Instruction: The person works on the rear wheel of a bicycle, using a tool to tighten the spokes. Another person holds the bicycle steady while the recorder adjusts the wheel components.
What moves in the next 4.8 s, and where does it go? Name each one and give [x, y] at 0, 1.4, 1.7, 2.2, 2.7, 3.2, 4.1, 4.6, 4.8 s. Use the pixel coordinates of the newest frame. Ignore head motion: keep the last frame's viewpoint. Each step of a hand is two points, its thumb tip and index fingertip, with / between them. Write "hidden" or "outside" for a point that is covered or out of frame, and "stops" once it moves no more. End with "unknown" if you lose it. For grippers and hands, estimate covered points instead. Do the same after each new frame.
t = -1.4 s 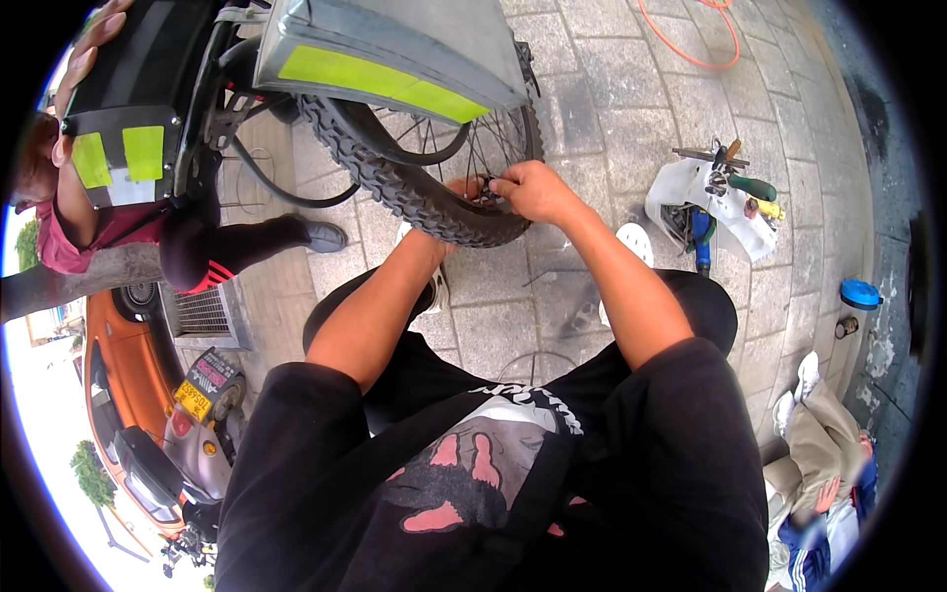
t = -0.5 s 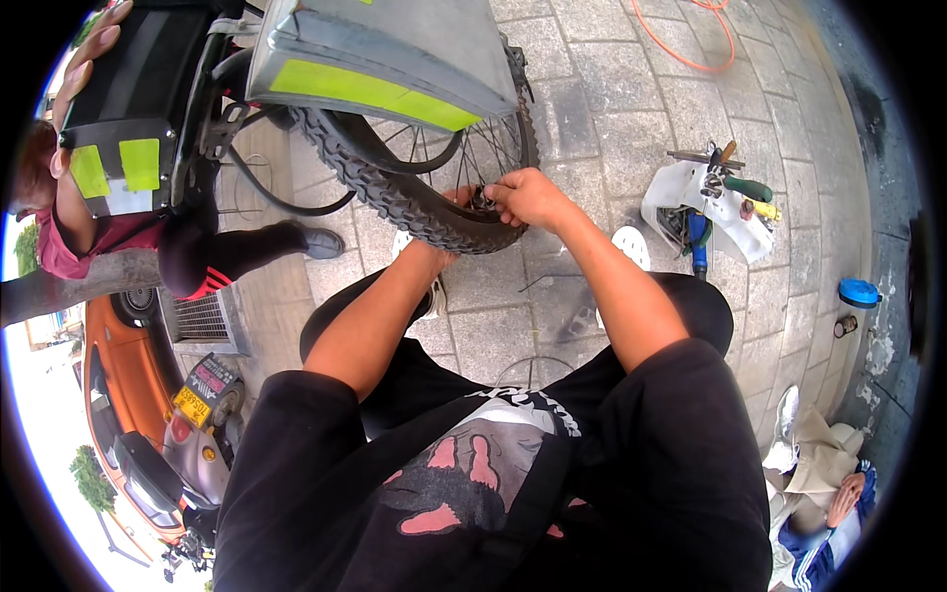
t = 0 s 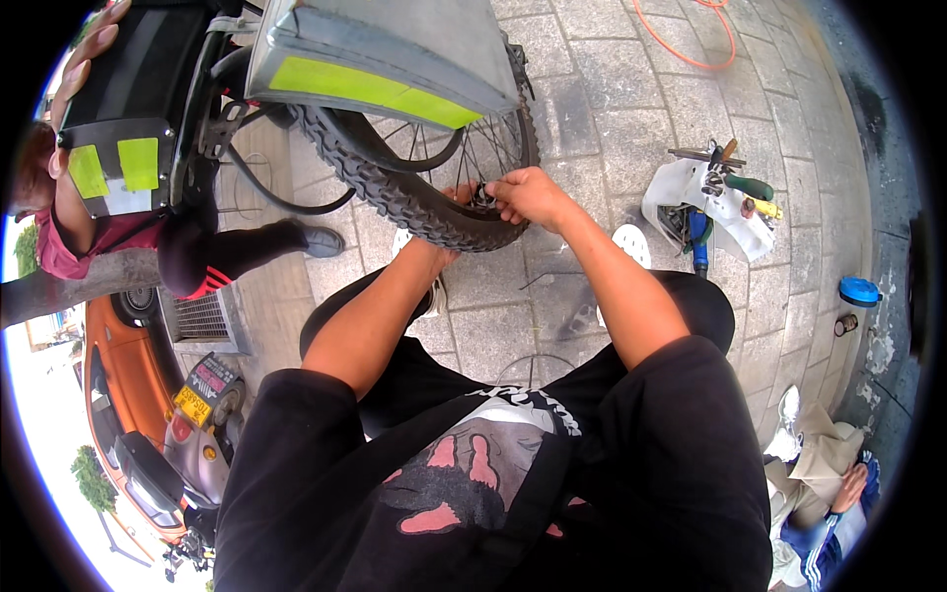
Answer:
left hand: [461, 182]/[467, 188] [472, 180]/[483, 186] [472, 179]/[484, 183] [469, 183]/[475, 188] [441, 175]/[453, 185] [447, 180]/[461, 187] [467, 182]/[465, 190] [461, 183]/[464, 187] [463, 170]/[473, 179]
right hand: [489, 186]/[496, 202] [483, 194]/[498, 199] [488, 195]/[503, 201] [492, 193]/[502, 200] [480, 196]/[497, 196] [470, 199]/[497, 197] [484, 193]/[485, 197] stops

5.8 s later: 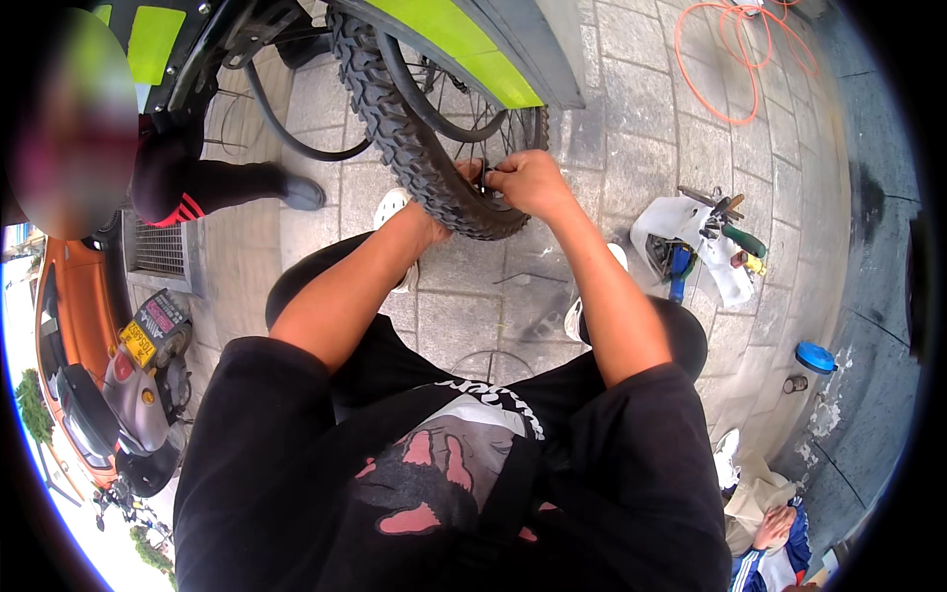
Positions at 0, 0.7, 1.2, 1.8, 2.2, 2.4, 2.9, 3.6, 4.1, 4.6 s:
left hand: [472, 162]/[480, 170] [471, 169]/[479, 175] [461, 159]/[465, 171] [463, 163]/[469, 173] [465, 153]/[467, 169] [463, 149]/[461, 168] [460, 150]/[459, 162] [469, 158]/[482, 162] [459, 142]/[468, 153] [466, 149]/[473, 158]
right hand: [490, 180]/[499, 181] [497, 179]/[500, 191] [485, 184]/[498, 191] [492, 179]/[491, 186] [493, 178]/[492, 181] [491, 177]/[492, 183] [475, 179]/[502, 183] [480, 172]/[482, 188] [477, 168]/[479, 176] [495, 168]/[500, 177]

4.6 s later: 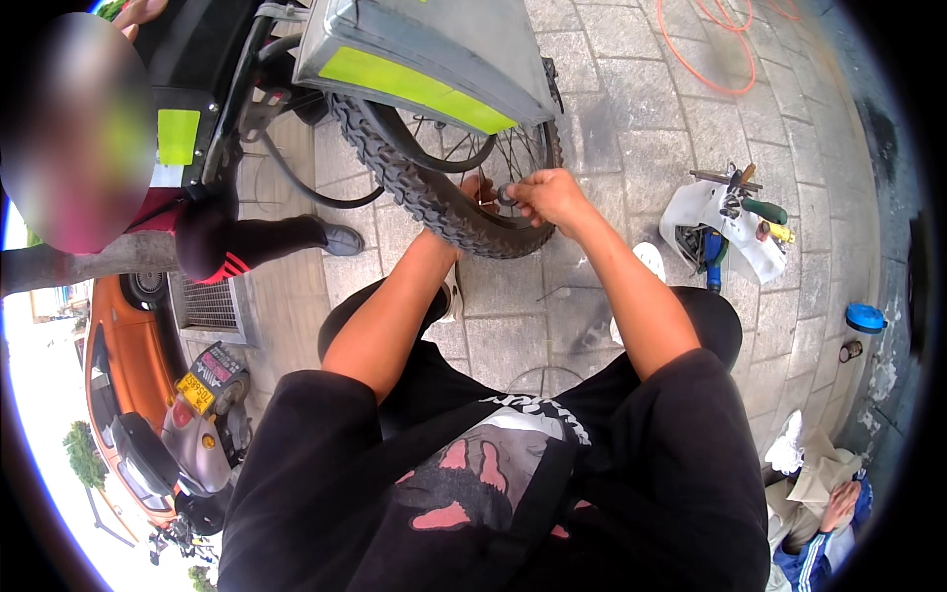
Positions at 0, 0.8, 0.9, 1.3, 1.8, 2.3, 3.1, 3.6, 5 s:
left hand: [480, 176]/[489, 184] [504, 203]/[520, 200] [504, 203]/[520, 200] [497, 194]/[507, 197] [478, 178]/[481, 199] [469, 181]/[488, 193] [499, 189]/[511, 195] [500, 191]/[513, 193] [495, 188]/[506, 199]
right hand: [511, 190]/[518, 197] [505, 199]/[522, 217] [506, 198]/[520, 215] [510, 199]/[513, 210] [511, 204]/[524, 204] [495, 206]/[516, 199] [507, 205]/[518, 219] [513, 206]/[517, 216] [520, 199]/[525, 210]

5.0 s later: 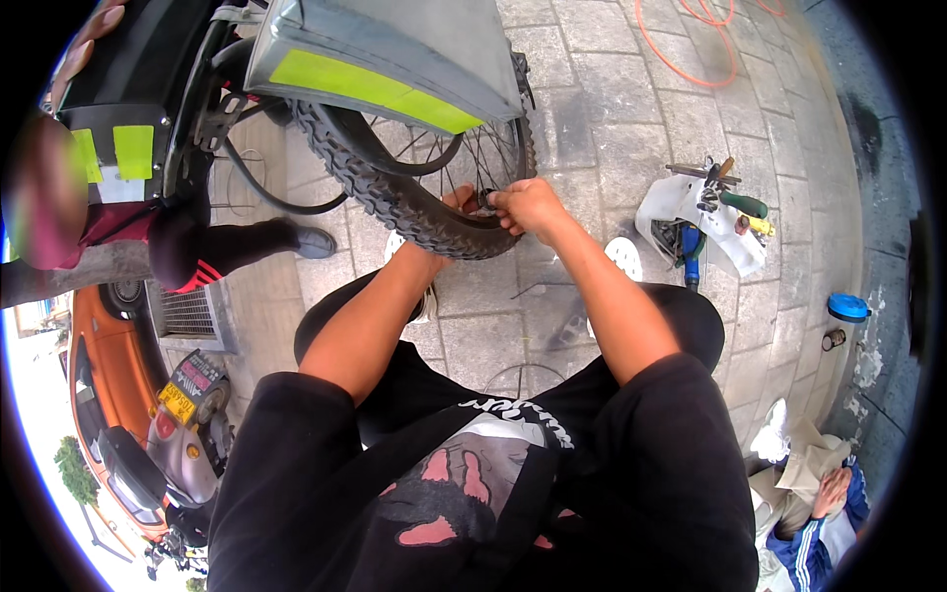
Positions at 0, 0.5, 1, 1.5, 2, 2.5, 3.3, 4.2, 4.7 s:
left hand: [466, 186]/[477, 196] [471, 189]/[486, 195] [468, 191]/[482, 194] [472, 191]/[484, 190] [471, 189]/[484, 192] [466, 185]/[473, 195] [471, 191]/[484, 198] [457, 190]/[462, 195] [459, 204]/[471, 204]
right hand: [491, 196]/[496, 207] [486, 200]/[497, 211] [490, 202]/[497, 213] [487, 198]/[497, 212] [489, 196]/[497, 212] [487, 199]/[494, 213] [478, 203]/[487, 221] [484, 196]/[495, 206] [472, 206]/[486, 209]

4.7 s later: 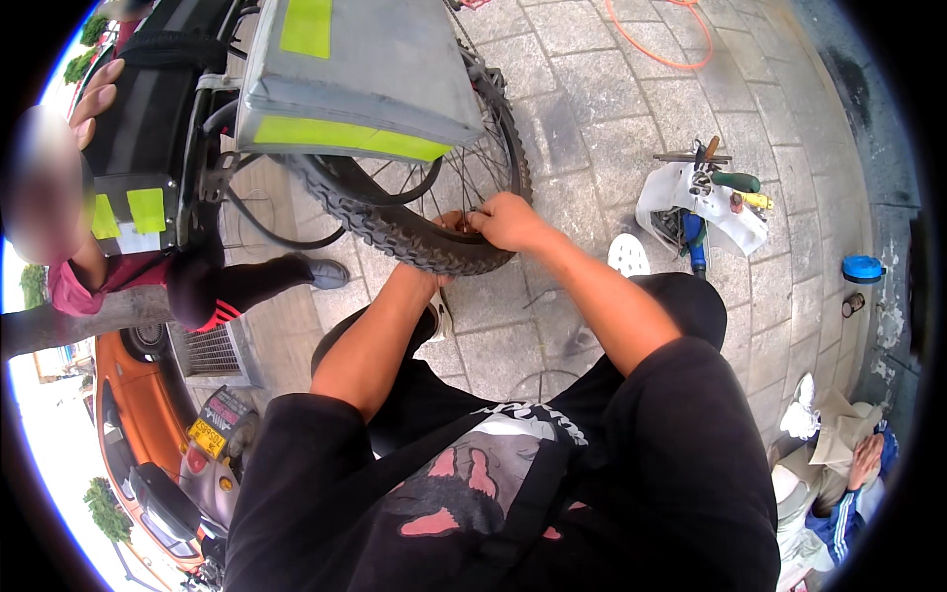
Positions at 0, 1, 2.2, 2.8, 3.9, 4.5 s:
left hand: [459, 222]/[470, 222] [467, 216]/[477, 213] [473, 219]/[494, 212] [471, 218]/[491, 213] [470, 217]/[484, 216] [451, 206]/[452, 218]
right hand: [470, 223]/[485, 225] [478, 206]/[482, 218] [472, 210]/[490, 224] [473, 209]/[490, 221] [478, 213]/[491, 224] [477, 222]/[488, 216]

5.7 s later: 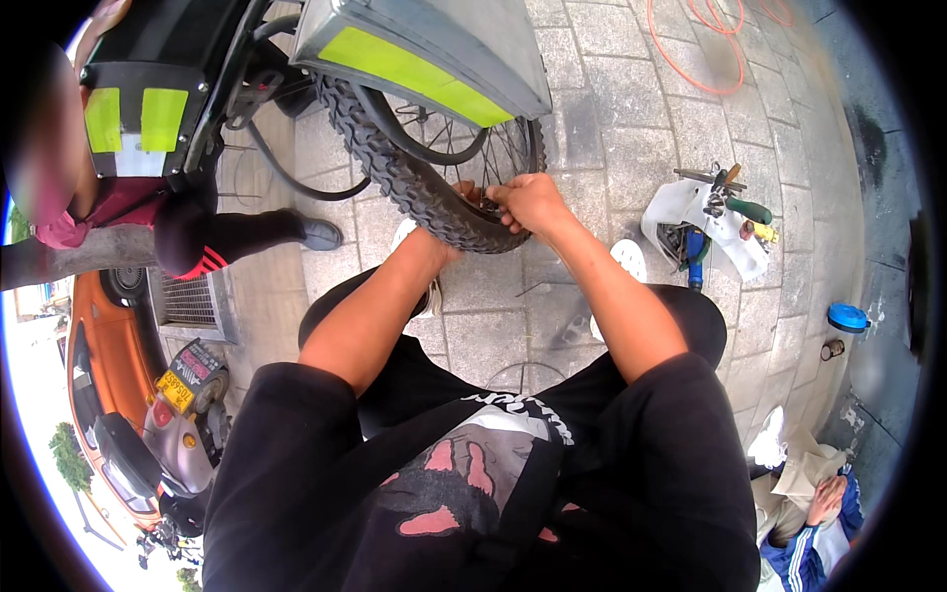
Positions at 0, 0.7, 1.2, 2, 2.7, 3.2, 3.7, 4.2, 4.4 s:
small round metal spoke wrench: [490, 200] [481, 191] [511, 183] [497, 193] stops
left hand: [472, 183]/[477, 191] [466, 180]/[483, 183] [482, 176]/[485, 187] [484, 177]/[490, 184] [485, 179]/[501, 179] [480, 179]/[497, 181] [469, 186]/[483, 182] [473, 180]/[481, 188] [470, 179]/[476, 189]
right hand: [490, 190]/[497, 205] [492, 180]/[494, 206] [516, 169]/[518, 193] [501, 184]/[511, 200] [492, 188]/[508, 206] [495, 198]/[505, 199] [491, 199]/[501, 196] [500, 196]/[504, 202] [500, 195]/[500, 202]

